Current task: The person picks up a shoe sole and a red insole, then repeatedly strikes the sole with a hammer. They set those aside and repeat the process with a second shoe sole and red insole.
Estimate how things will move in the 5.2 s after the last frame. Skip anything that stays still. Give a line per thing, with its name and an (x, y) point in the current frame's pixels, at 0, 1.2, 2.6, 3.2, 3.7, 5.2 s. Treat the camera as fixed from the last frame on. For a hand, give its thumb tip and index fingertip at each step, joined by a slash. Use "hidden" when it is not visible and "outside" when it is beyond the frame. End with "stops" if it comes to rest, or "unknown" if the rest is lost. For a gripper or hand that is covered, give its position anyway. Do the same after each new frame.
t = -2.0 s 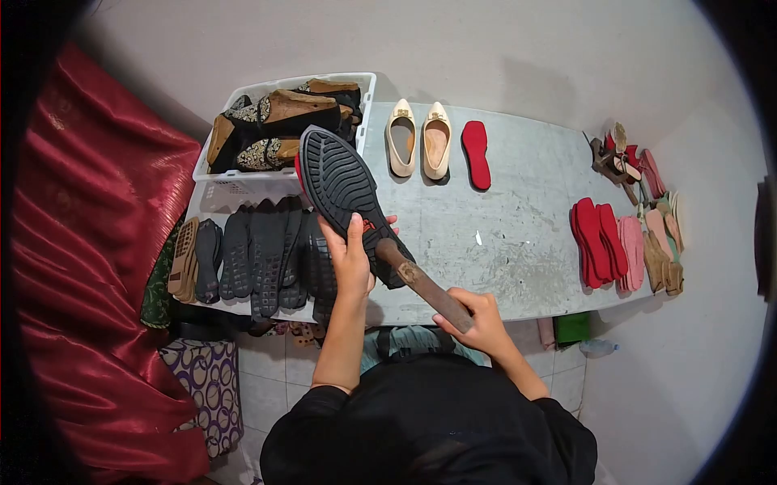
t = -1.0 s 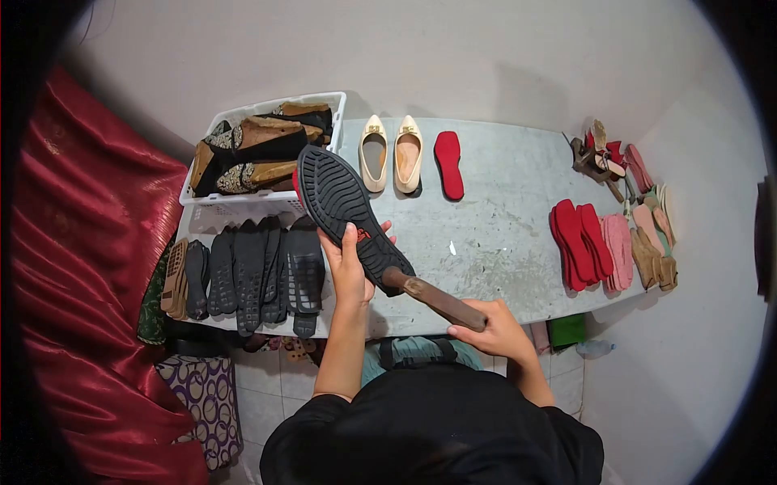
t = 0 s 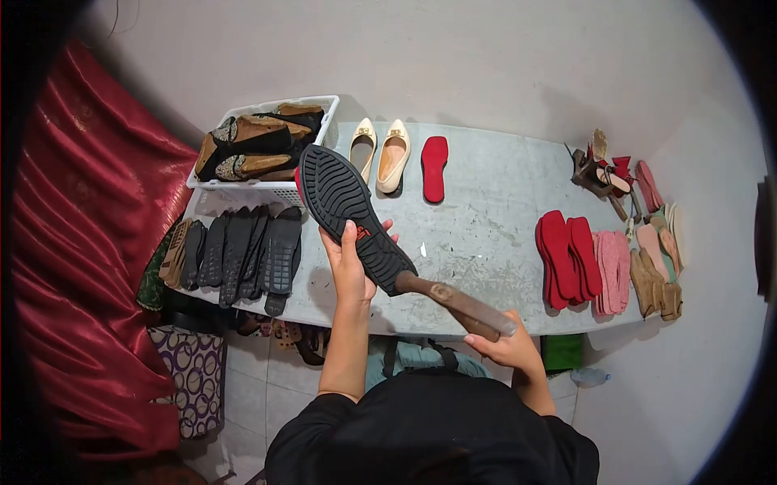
hammer with wooden handle: (464, 310) (479, 271) (463, 207) (448, 266) (459, 223) (457, 251)
black sole with attached red insole: (352, 218) (424, 251) (413, 239) (402, 228) (413, 237) (362, 254)
left hand: (350, 222)/(339, 209) (425, 262)/(412, 239) (414, 255)/(403, 236) (400, 239)/(390, 225) (413, 252)/(400, 234) (362, 264)/(353, 247)
right hand: (462, 339)/(466, 327) (465, 299)/(467, 286) (457, 236)/(463, 243) (437, 294)/(446, 281) (448, 253)/(447, 252) (458, 269)/(469, 266)

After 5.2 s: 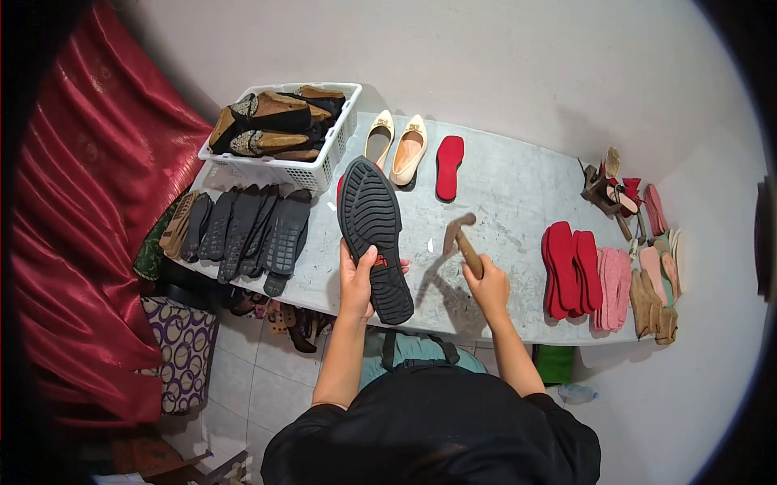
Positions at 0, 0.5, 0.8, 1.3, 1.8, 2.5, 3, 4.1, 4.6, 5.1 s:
hammer with wooden handle: (466, 247) (428, 273) (445, 278) stops
black sole with attached red insole: (375, 238) (344, 223) (325, 211) (309, 218) (305, 232) (344, 250) (409, 238) (476, 181) (481, 178) (478, 173)
left hand: (374, 247)/(366, 230) (336, 228)/(332, 213) (316, 212)/(314, 200) (290, 210)/(293, 197) (273, 203)/(271, 180) (319, 204)/(311, 192) (389, 187)/(388, 183) (475, 147)/(476, 139) (486, 142)/(489, 138) (446, 228)/(456, 214)
right hand: (465, 266)/(477, 265) (426, 287)/(443, 283) (384, 270)/(404, 245) (330, 271)/(315, 258) (330, 281)/(316, 269) (346, 296)/(348, 274) (414, 283)/(422, 276) (481, 198)/(483, 201) (479, 192)/(498, 188) (492, 248)/(510, 244)

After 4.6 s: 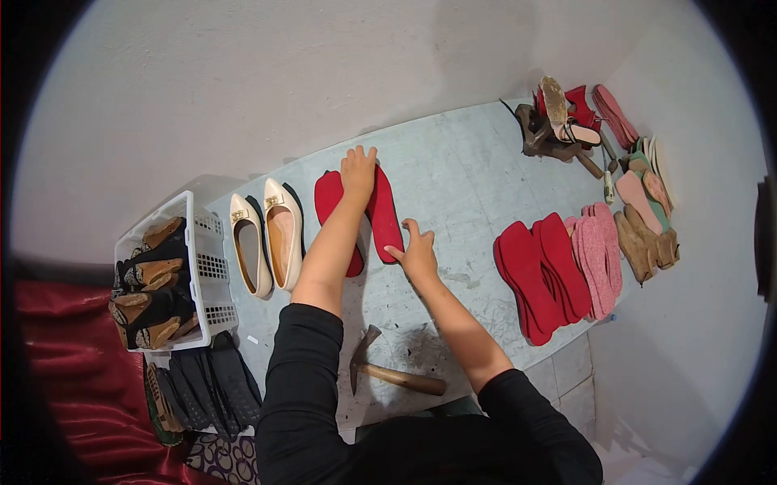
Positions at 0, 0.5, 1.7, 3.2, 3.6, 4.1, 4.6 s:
red insole: (526, 278) (526, 278) (524, 276) (317, 396) (289, 397) (279, 397) (267, 399)
black rubber sole: (202, 393) (202, 393) (202, 393) (202, 393) (202, 393) (200, 392) (195, 416)
left hand: (368, 162)/(369, 154) (366, 340)/(368, 322) (459, 388)/(469, 380) (293, 439)/(292, 432) (212, 427)/(207, 421) (214, 409)/(198, 402) (189, 438)/(188, 421)
right hand: (387, 249)/(410, 224) (433, 322)/(452, 307) (533, 317)/(558, 300) (324, 452)/(305, 421) (271, 431)/(272, 422) (261, 422)/(260, 419) (252, 416)/(244, 420)

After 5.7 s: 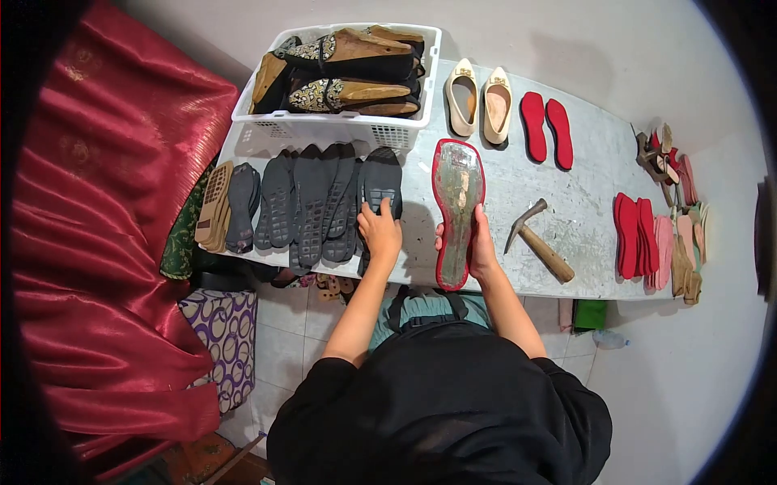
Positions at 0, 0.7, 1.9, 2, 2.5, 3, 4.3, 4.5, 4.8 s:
hammer with wooden handle: (539, 245) (539, 245) (539, 245) (539, 245) (539, 245) (539, 245) (536, 238) (539, 229) (596, 209)
red insole: (456, 212) (455, 209) (560, 216) (568, 221) (571, 253) (562, 253) (524, 247) (511, 240) (493, 225)
black rubber sole: (381, 201) (421, 193) (558, 217) (564, 220) (565, 249) (554, 249) (511, 245) (497, 238) (483, 226)
left hand: (399, 224)/(385, 198) (430, 216)/(420, 182) (544, 237)/(542, 214) (544, 225)/(537, 208) (571, 225)/(572, 226) (566, 229)/(562, 224) (525, 236)/(514, 230) (514, 226)/(503, 220) (496, 212)/(486, 209)
right hand: (482, 203)/(442, 215) (477, 202)/(441, 208) (571, 219)/(548, 215) (579, 222)/(556, 217) (579, 272)/(562, 262) (569, 281)/(559, 261) (537, 252)/(548, 244) (540, 241)/(547, 239) (583, 228)/(580, 231)

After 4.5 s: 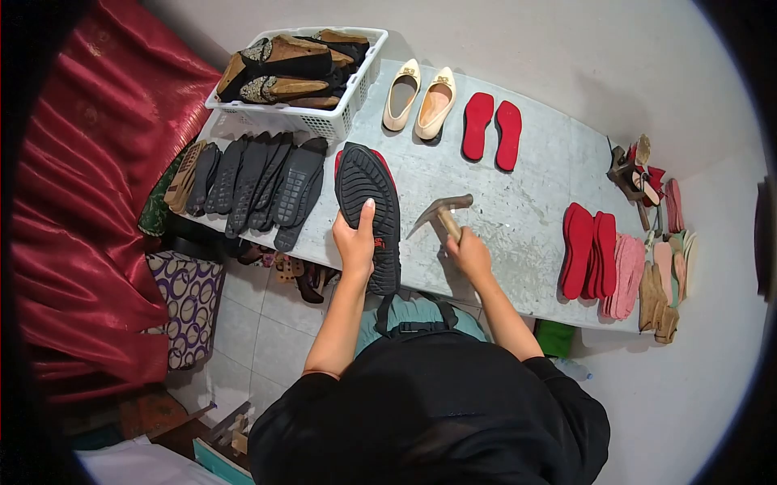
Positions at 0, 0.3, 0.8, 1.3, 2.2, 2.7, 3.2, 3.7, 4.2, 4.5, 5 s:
hammer with wooden handle: (448, 223) (456, 185) (339, 177) (319, 184) (309, 184) (324, 185) (335, 199) (331, 213) (336, 211) (326, 213) (335, 207)
red insole: (370, 216) (352, 199) (324, 182) (310, 181) (311, 188) (315, 194) (324, 196) (334, 197) (335, 196) (333, 195) (320, 190)
black rubber sole: (370, 217) (352, 202) (325, 185) (312, 184) (311, 191) (316, 197) (325, 199) (335, 200) (336, 199) (334, 197) (321, 192)
left hand: (369, 201)/(367, 197) (351, 186)/(352, 185) (324, 171)/(324, 170) (312, 177)/(311, 171) (311, 178)/(313, 171) (317, 186)/(319, 183) (325, 187)/(326, 187) (335, 193)/(334, 195) (337, 191)/(334, 192) (336, 189)/(332, 190) (323, 183)/(320, 180)
right hand: (450, 237)/(462, 237) (440, 207)/(444, 212) (335, 209)/(345, 196) (312, 202)/(322, 193) (310, 203)/(319, 198) (322, 208)/(331, 198) (330, 223)/(342, 219) (336, 235)/(342, 232) (335, 228)/(345, 226) (327, 229)/(338, 226) (340, 229)/(346, 230)

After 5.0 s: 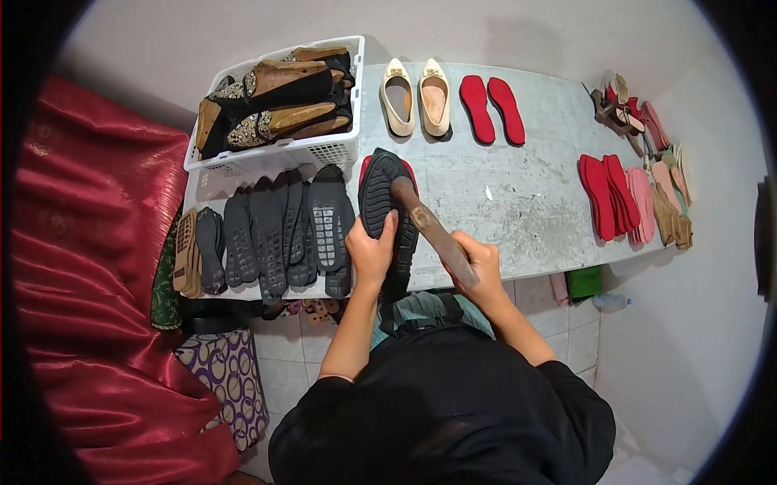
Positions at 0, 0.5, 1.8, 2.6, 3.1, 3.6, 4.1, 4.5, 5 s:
hammer with wooden handle: (437, 235) (447, 229) (563, 238) (566, 231) (551, 231) (573, 221) (577, 235) (568, 240) (573, 243)
red insole: (390, 221) (401, 214) (509, 219) (511, 211) (511, 202) (511, 200) (513, 209) (508, 213) (517, 218)
black rubber sole: (391, 223) (402, 216) (510, 222) (513, 213) (514, 204) (514, 200) (515, 210) (512, 213) (521, 218)
left hand: (393, 212)/(383, 210) (403, 204)/(393, 205) (513, 211)/(499, 211) (516, 216)/(501, 193) (516, 207)/(506, 198) (519, 206)/(508, 193) (517, 213)/(505, 199) (508, 221)/(499, 203) (548, 244)/(523, 207)
right hand: (442, 255)/(447, 253) (450, 249)/(452, 246) (568, 252)/(568, 251) (570, 246)/(563, 238) (559, 246)/(558, 240) (575, 242)/(577, 242) (579, 253)/(579, 247) (571, 257)/(572, 250) (574, 259)/(573, 253)

